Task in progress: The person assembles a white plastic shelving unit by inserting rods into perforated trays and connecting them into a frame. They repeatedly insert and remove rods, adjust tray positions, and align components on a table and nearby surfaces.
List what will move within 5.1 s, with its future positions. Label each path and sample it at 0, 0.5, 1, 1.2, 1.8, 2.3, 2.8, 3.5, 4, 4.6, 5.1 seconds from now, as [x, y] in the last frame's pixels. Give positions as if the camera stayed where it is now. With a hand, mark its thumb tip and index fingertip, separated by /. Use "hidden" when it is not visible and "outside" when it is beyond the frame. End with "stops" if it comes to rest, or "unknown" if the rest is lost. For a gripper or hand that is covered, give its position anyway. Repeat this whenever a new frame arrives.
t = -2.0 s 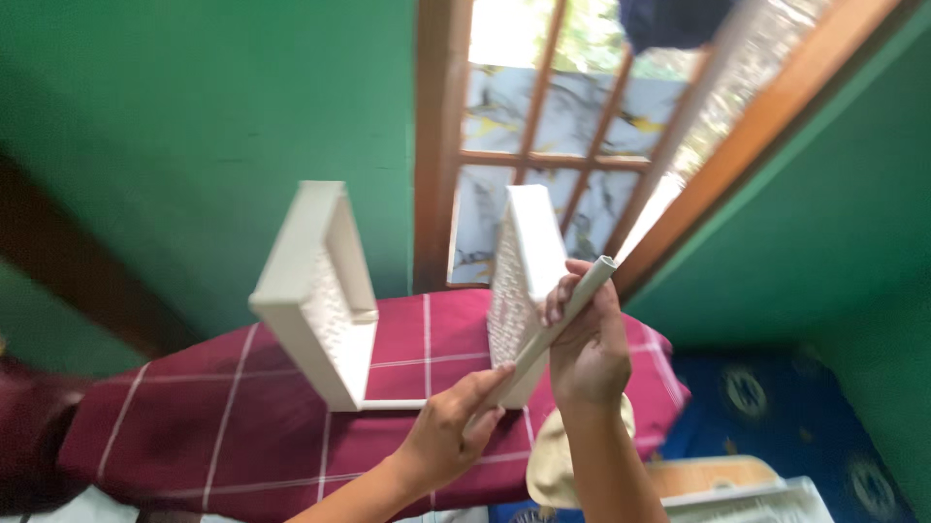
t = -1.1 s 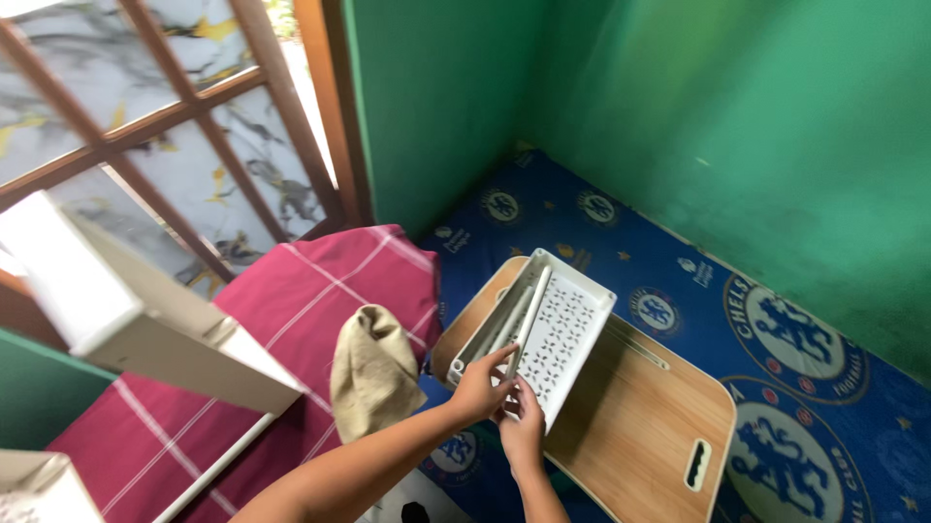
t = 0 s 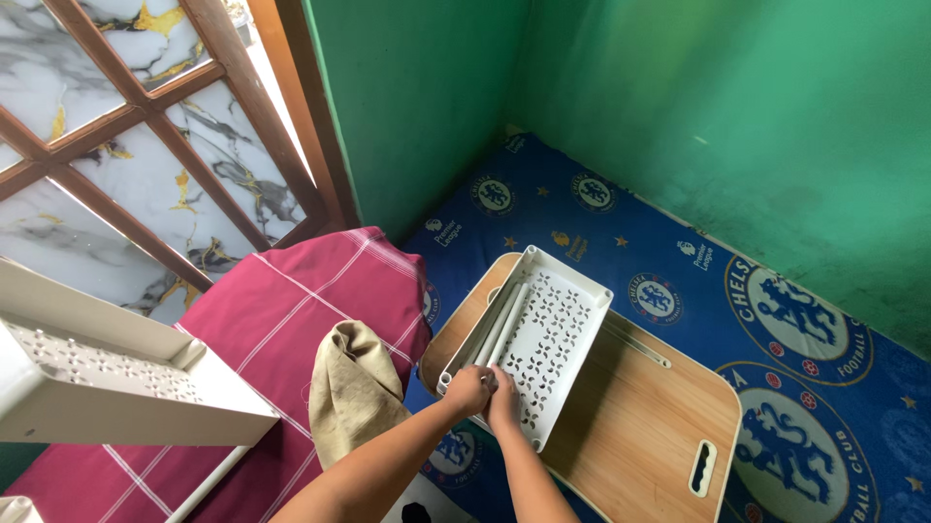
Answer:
white plastic rod: [505, 331] [501, 343] [445, 394] [445, 394] [445, 394] [445, 394] [445, 394] [445, 394] [445, 394] hidden hidden
white plastic rod: [204, 487] [204, 487] [204, 487] [201, 499] outside outside outside outside outside outside outside
white perforated plastic tray: [116, 370] [116, 370] [116, 370] [116, 370] [118, 392] [24, 468] outside [22, 472] [22, 474] [41, 474] [88, 450]
white perforated plastic tray: [17, 511] [17, 511] [17, 511] [17, 511] outside outside outside outside outside outside outside
left hand: [487, 381]/[495, 371] [455, 391]/[465, 375] [238, 490]/[232, 468] [198, 519]/[177, 500] outside outside outside [200, 518]/[187, 514] [205, 518]/[180, 521] outside outside
right hand: [489, 379]/[492, 356] [470, 378]/[477, 348] [266, 476]/[246, 457] [228, 486]/[202, 471] [255, 514]/[240, 507] outside outside [223, 494]/[150, 459] [224, 505]/[148, 463] [209, 521]/[194, 416] [237, 486]/[196, 431]

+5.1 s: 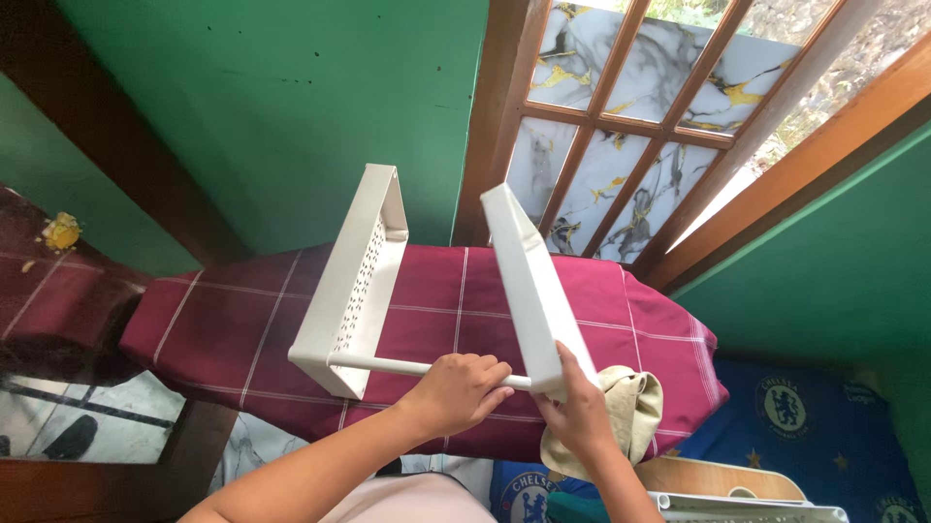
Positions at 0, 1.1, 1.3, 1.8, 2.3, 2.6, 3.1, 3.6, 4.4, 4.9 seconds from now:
white plastic rod: [431, 370] [433, 365] [426, 355] [462, 377] [460, 374] [462, 366] [471, 360] [469, 351] [383, 357] [507, 351]
white perforated plastic tray: [538, 298] [506, 319] stops
white perforated plastic tray: [356, 283] [344, 271] [343, 274] [374, 267] [373, 272] [372, 272] [372, 266] [373, 281] [381, 312] [402, 294]
left hand: [510, 394]/[501, 381] [412, 377]/[389, 332] [380, 376]/[339, 314] [365, 374]/[360, 321] [370, 376]/[361, 318] [370, 373]/[358, 314] [377, 373]/[390, 323] [373, 362]/[378, 323] [360, 397]/[325, 358] [476, 417]/[488, 369]
right hand: [536, 393]/[557, 341] [421, 424]/[411, 403] [376, 376]/[367, 340] [372, 370]/[379, 358] [372, 368]/[379, 358] [375, 363]/[378, 353] [382, 367]/[395, 359] [371, 355]/[393, 356] [376, 351]/[372, 342] [538, 303]/[533, 288]

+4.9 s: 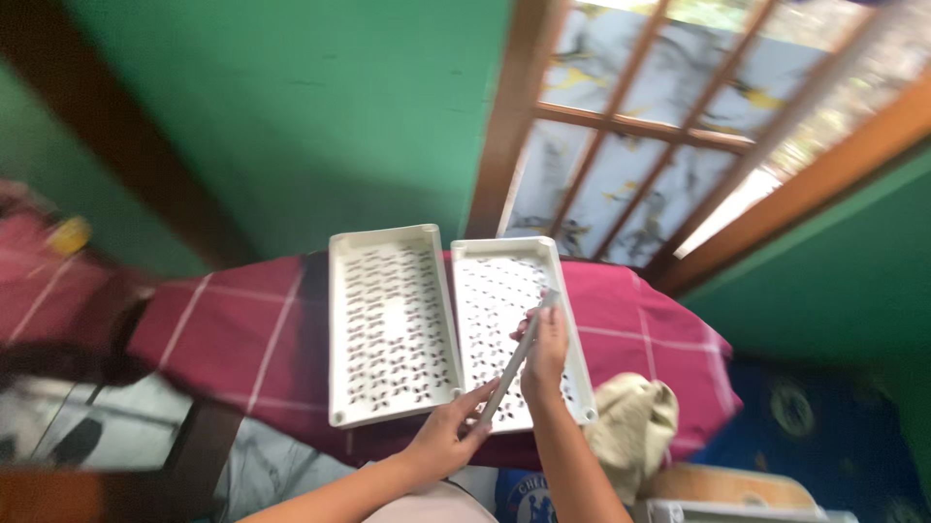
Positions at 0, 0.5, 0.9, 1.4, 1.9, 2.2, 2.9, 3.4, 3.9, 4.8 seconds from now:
white plastic rod: [515, 363] [695, 457] outside outside outside outside stops
white perforated plastic tray: [515, 331] [515, 331] [515, 331] [515, 331] [515, 331] [515, 331] [515, 331] [512, 322] [532, 305] outside
left hand: [484, 430]/[495, 381] [646, 501]/[676, 461] outside outside outside outside [532, 445]/[550, 402] [491, 427]/[505, 418] [499, 414]/[514, 407] outside
right hand: [545, 312]/[540, 296] [655, 479]/[691, 469] outside outside outside outside [544, 440]/[557, 402] [524, 426]/[520, 410] [541, 410]/[536, 403] outside

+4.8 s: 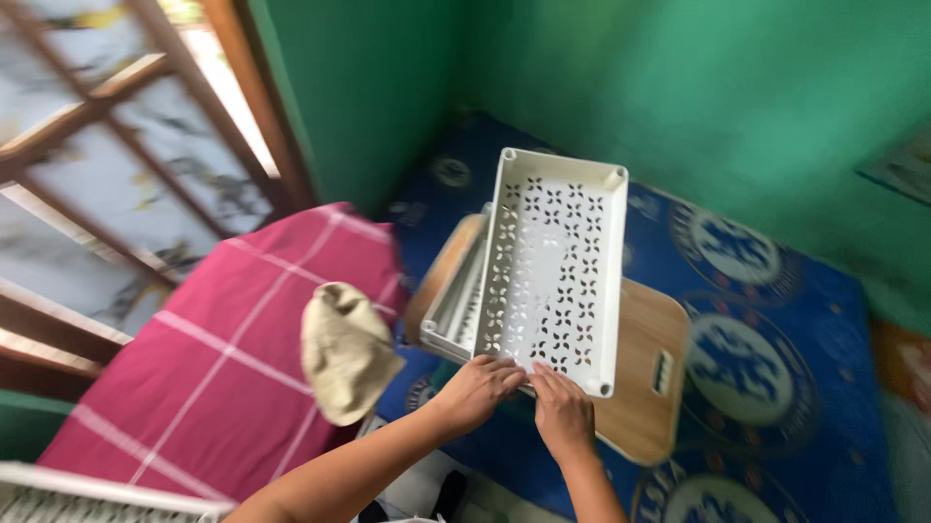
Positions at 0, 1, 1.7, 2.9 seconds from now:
white perforated plastic tray: [550, 269] [589, 332] [587, 333] hidden
left hand: [510, 396]/[520, 381] [540, 406]/[554, 397] [544, 408]/[558, 390] outside
right hand: [542, 392]/[532, 375] [566, 415]/[562, 407] [564, 416]/[565, 396] outside

